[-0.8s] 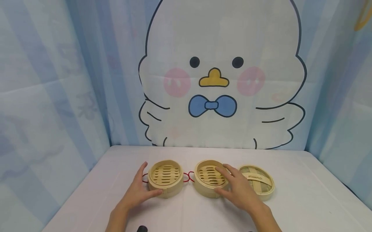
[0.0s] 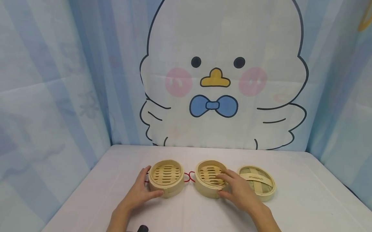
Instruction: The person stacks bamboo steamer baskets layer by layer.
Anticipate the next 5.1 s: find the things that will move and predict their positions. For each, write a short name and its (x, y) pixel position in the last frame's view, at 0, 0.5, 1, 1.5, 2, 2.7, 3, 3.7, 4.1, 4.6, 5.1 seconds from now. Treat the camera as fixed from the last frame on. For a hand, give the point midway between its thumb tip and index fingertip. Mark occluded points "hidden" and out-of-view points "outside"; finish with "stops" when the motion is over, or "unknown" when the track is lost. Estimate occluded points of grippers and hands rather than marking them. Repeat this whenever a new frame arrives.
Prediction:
bamboo steamer basket with red handles: (212, 178) (212, 178) (211, 178) (211, 178) (211, 177) (203, 163) (194, 161) (171, 164) (166, 166) stops
right hand: (217, 183) (218, 185) (219, 187) (219, 186) (218, 184) (209, 173) (200, 171) (176, 172) (170, 175) (167, 175) (166, 176)

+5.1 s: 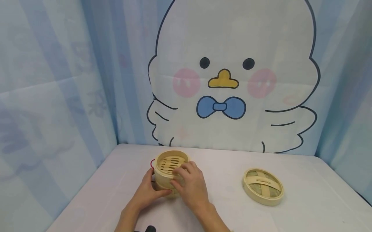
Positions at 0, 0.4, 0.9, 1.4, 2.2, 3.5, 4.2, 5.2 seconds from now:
left hand: (166, 176) (163, 175) (159, 171) (160, 166) (166, 167) stops
right hand: (173, 176) (175, 174) (194, 167) (225, 163) (255, 165) (261, 179) (260, 180) (256, 177)

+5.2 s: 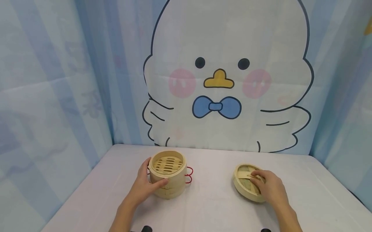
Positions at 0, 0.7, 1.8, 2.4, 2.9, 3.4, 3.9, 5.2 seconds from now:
woven bamboo steamer lid: (252, 182) (239, 173) (199, 155) (179, 154) (168, 159) (166, 161) stops
right hand: (251, 176) (239, 166) (200, 150) (181, 149) (169, 153) (165, 154) (165, 154) (169, 148)

